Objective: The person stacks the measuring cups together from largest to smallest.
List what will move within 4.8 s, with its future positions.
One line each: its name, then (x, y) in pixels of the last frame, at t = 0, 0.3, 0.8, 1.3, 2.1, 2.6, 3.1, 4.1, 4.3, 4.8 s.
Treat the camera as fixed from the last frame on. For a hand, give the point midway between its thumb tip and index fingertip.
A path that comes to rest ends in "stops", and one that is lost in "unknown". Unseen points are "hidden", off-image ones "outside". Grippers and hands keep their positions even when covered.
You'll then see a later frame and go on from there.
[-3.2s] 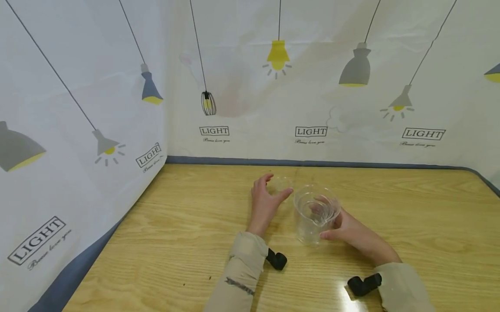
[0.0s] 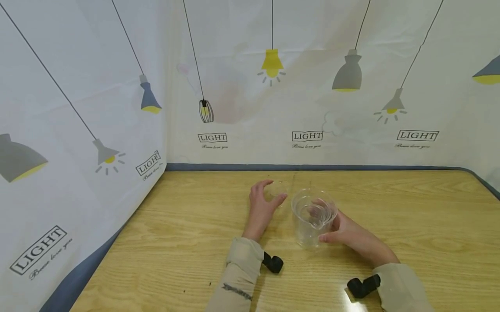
small clear plastic measuring cup: (275, 192) (274, 192) (274, 192) (274, 192) (273, 191) (273, 186) (275, 175) (295, 181) (300, 184) (306, 190)
left hand: (278, 186) (276, 186) (277, 185) (278, 187) (276, 186) (276, 179) (276, 170) (298, 178) (301, 181) (306, 187)

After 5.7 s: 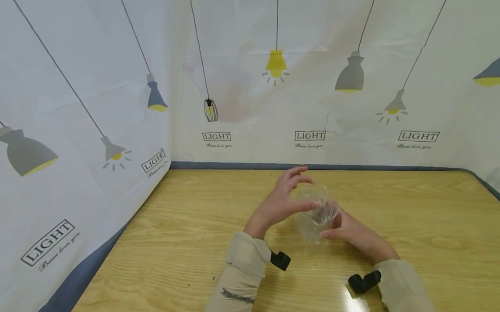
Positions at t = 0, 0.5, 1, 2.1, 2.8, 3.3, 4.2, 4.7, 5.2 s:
small clear plastic measuring cup: (312, 196) (312, 199) (312, 202) (313, 205) (315, 208) (317, 209) (319, 209) (321, 210) (322, 213)
left hand: (313, 192) (315, 195) (317, 200) (319, 203) (318, 206) (316, 206) (313, 212) stops

